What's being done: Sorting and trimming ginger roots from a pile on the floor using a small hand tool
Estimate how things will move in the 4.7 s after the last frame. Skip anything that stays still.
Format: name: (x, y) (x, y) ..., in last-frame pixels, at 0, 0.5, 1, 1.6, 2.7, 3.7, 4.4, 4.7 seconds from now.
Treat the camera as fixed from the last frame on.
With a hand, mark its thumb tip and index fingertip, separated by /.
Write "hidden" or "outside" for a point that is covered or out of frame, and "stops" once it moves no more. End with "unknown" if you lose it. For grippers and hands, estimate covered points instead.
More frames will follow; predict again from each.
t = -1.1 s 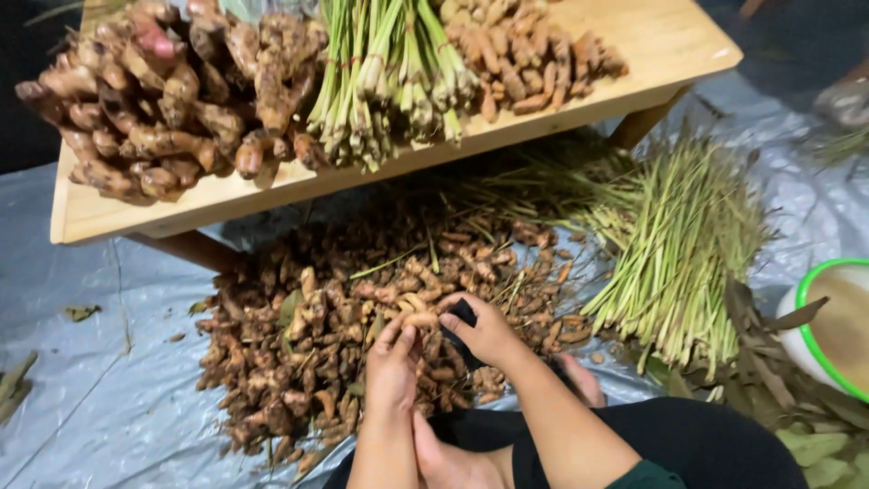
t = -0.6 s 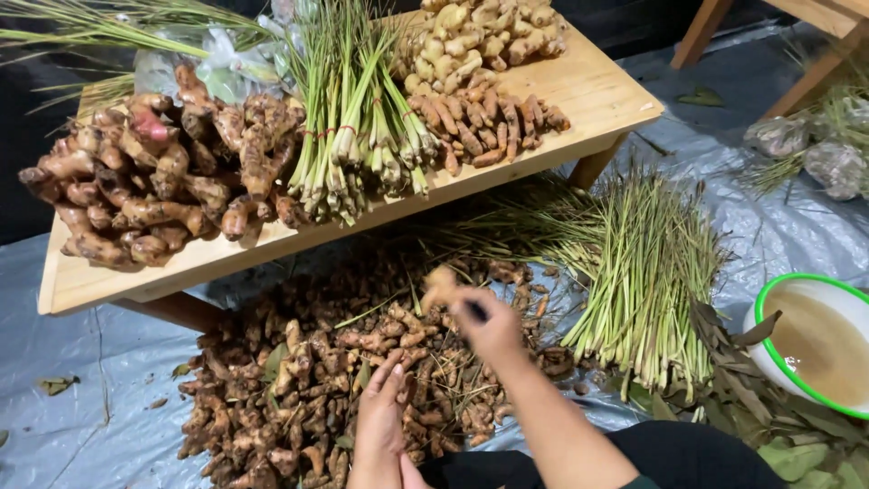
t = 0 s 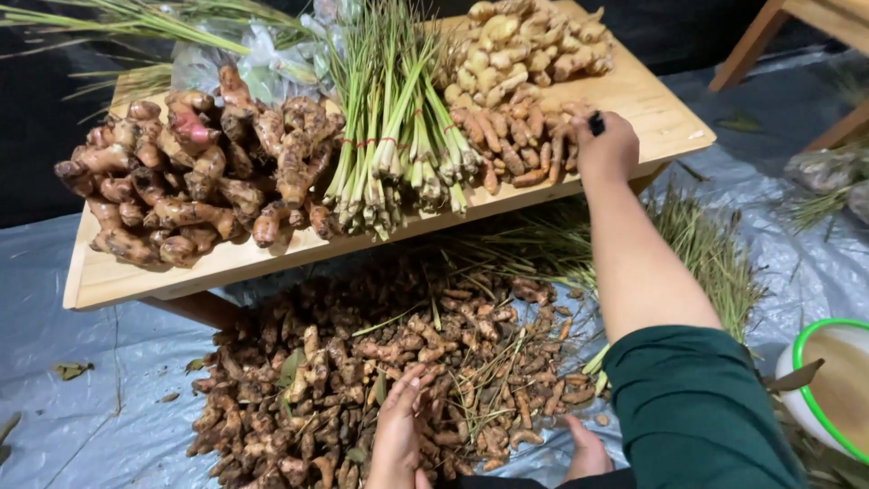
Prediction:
black cleaning cloth: (596, 125) (561, 332) (505, 414) (407, 448) (412, 410) (432, 412) (417, 384) (383, 428)
left hand: (413, 381)/(425, 366) (412, 374)/(412, 377) (247, 413)/(260, 404) (264, 400)/(264, 397) (346, 386)/(347, 377) (342, 376)/(350, 367) (344, 380)/(350, 353) (361, 380)/(380, 362)
right hand: (580, 123)/(590, 133) (558, 296)/(558, 293) (493, 383)/(498, 383) (405, 460)/(396, 454) (406, 416)/(417, 405) (418, 374)/(410, 378) (410, 380)/(416, 366) (383, 411)/(362, 408)

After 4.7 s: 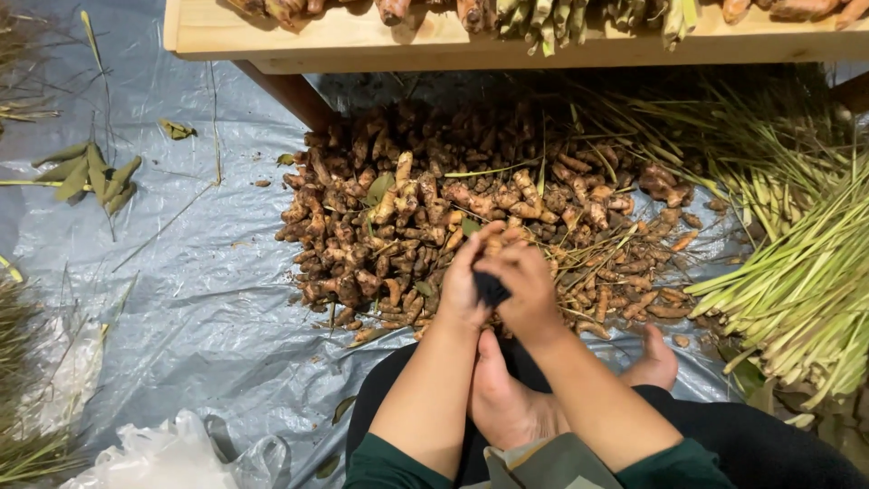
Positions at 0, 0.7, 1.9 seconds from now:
finger-shaped orange root: (492, 249) (476, 258) (464, 254)
left hand: (475, 233)/(499, 221) (463, 238)/(477, 225) (445, 233)/(462, 224)
right hand: (492, 271)/(476, 261) (479, 282)/(468, 277) (466, 289)/(466, 284)

